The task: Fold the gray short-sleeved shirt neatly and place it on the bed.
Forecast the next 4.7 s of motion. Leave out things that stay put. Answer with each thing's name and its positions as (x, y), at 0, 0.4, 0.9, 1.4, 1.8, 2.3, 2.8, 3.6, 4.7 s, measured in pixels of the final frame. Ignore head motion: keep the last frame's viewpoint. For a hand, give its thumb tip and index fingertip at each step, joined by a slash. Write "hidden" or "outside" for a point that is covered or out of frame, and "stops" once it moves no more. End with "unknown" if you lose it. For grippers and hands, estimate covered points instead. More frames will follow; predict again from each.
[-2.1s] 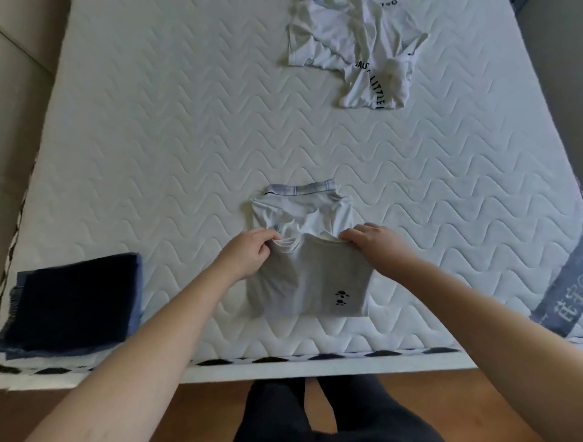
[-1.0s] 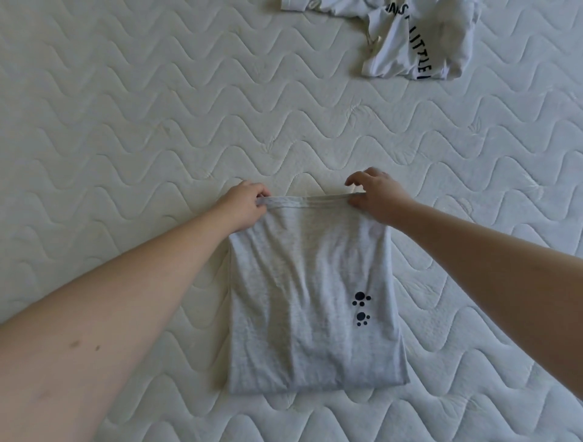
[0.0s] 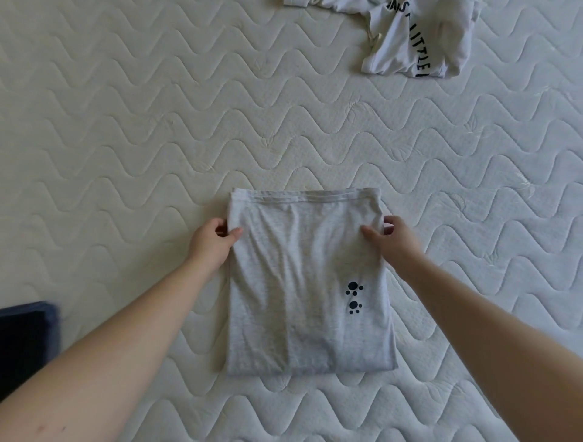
gray shirt with plaid collar: (309, 281) (308, 280) (308, 280) (312, 149) (310, 208) (311, 265) (312, 266) (310, 263) (312, 258)
left hand: (241, 228)/(233, 227) (237, 216)/(228, 219) (258, 238)/(260, 229) (228, 141)/(229, 112) (237, 251)/(250, 231) (215, 343)/(236, 321) (271, 323)/(240, 303) (262, 337)/(229, 315) (349, 306)/(339, 293)
right hand: (361, 224)/(378, 220) (373, 215)/(382, 213) (353, 227)/(359, 221) (412, 138)/(407, 123) (382, 241)/(385, 237) (400, 353)/(373, 330) (357, 319)/(367, 308) (363, 344)/(381, 331) (367, 333)/(358, 346)

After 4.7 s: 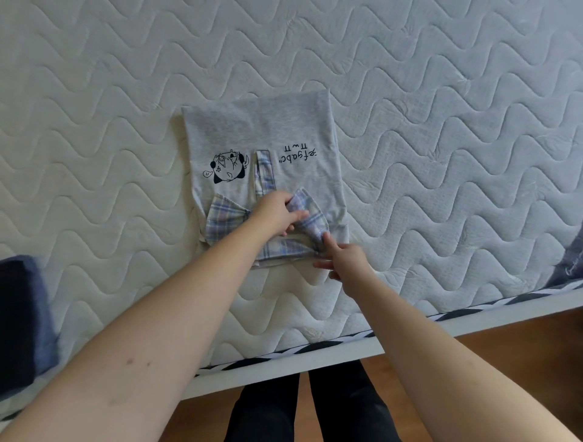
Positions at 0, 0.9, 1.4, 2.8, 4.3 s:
left hand: (306, 213)/(297, 205) (291, 214)/(277, 198) (295, 267)/(298, 246) (220, 225)/(216, 229) (253, 227)/(255, 220)
right hand: (324, 234)/(319, 248) (309, 240)/(314, 246) (323, 247)/(326, 257) (236, 213)/(242, 199) (286, 214)/(292, 213)

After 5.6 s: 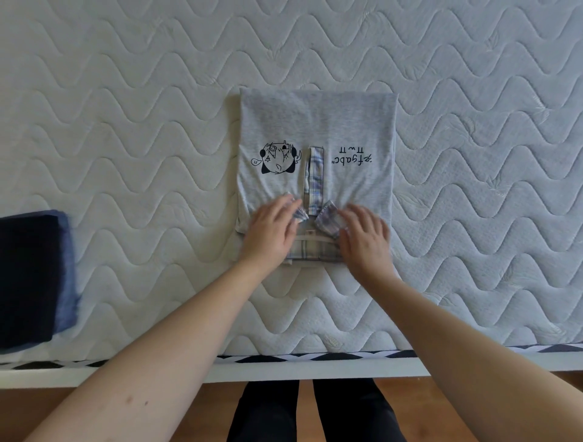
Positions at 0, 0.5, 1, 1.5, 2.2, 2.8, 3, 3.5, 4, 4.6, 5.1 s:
gray shirt with plaid collar: (315, 176) (315, 178) (313, 202) (308, 239) (270, 327) (114, 414) outside outside outside outside outside
left hand: (294, 218)/(296, 199) (254, 222)/(248, 227) (242, 247)/(244, 252) (223, 266)/(229, 267) (121, 279)/(135, 294) outside outside outside outside outside outside
right hand: (343, 229)/(341, 209) (369, 223)/(382, 239) (374, 250)/(374, 265) (383, 280)/(383, 294) (453, 301)/(445, 324) (364, 306)/(366, 335) (246, 301)/(252, 333) outside outside outside outside

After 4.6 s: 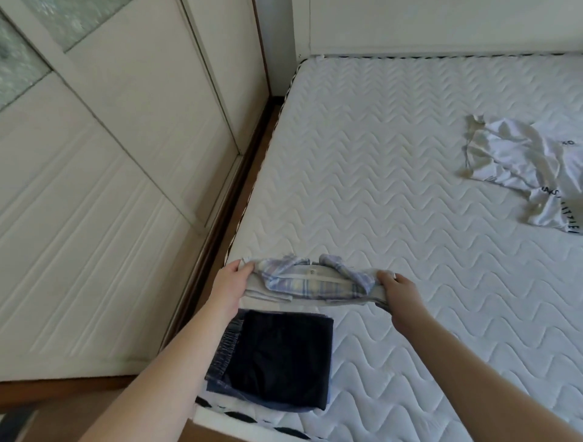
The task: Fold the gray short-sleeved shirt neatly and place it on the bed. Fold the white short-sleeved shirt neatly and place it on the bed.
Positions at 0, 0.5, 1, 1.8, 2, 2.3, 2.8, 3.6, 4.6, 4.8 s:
gray shirt with plaid collar: (312, 280) (307, 209) (310, 240) (308, 264) (310, 258) stops
left hand: (255, 264)/(257, 271) (260, 194)/(261, 196) (269, 250)/(270, 249) (264, 294)/(262, 292) (256, 294)/(255, 294) (268, 318)/(270, 307) (278, 401)/(283, 355) outside unknown
right hand: (379, 274)/(373, 279) (357, 201)/(354, 206) (343, 252)/(341, 256) (342, 311)/(345, 312) (347, 312)/(349, 312) (324, 316)/(322, 318) (347, 418)/(362, 384) outside unknown

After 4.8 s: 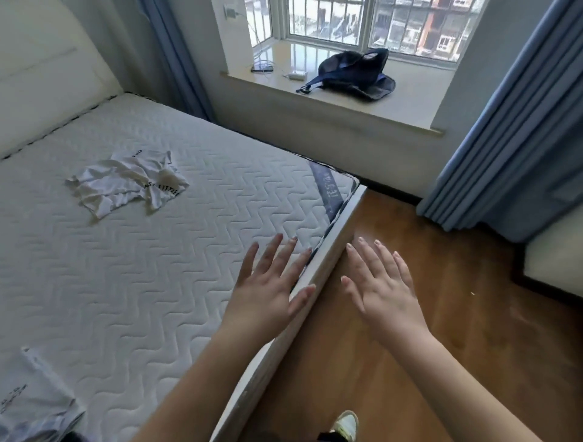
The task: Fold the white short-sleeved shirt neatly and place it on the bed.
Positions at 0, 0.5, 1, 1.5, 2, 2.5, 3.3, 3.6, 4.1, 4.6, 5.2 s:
left hand: (311, 282)/(307, 246) (362, 193)/(358, 169) (395, 137)/(392, 121) (431, 100)/(421, 90) (394, 81)/(383, 75) (363, 62)/(351, 58) (328, 48)/(313, 48) (299, 44)/(284, 45) (253, 31)/(240, 33) (216, 22)/(201, 23) (188, 54)/(176, 63)
right hand: (346, 276)/(350, 251) (389, 201)/(392, 182) (418, 145)/(423, 132) (452, 108)/(453, 98) (412, 78)/(410, 67) (377, 59)/(373, 55) (332, 37)/(323, 33) (303, 37)/(293, 32) (259, 26)/(250, 27) (216, 22)/(204, 22) (180, 49)/(165, 49)

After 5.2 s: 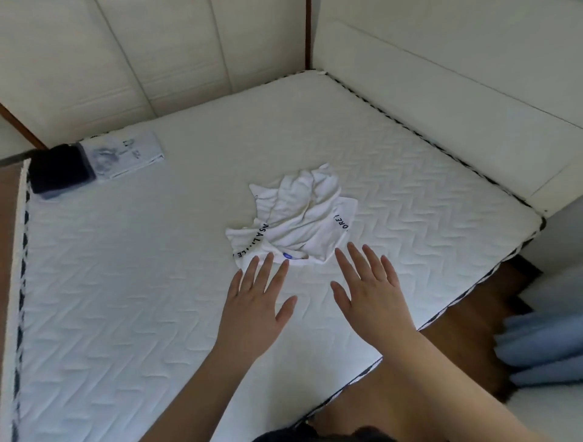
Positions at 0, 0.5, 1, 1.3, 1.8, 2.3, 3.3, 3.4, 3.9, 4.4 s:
white T-shirt with black lettering: (296, 217) (296, 217) (296, 217) (296, 217) (296, 218) (297, 217) (293, 243) (287, 247) (228, 246) (189, 264)
left hand: (292, 294)/(283, 262) (302, 249)/(294, 233) (282, 250)/(276, 234) (274, 256)/(272, 240) (265, 260)/(264, 253) (262, 275)/(271, 265) (234, 236)/(233, 234) (221, 226)/(217, 225) (91, 192)/(91, 195) outside
right hand: (334, 280)/(341, 245) (326, 231)/(326, 209) (306, 246)/(303, 228) (303, 259)/(296, 245) (315, 257)/(312, 260) (329, 255)/(331, 255) (332, 206)/(333, 205) (322, 193)/(324, 195) (260, 137)/(264, 137) (208, 127)/(210, 133)

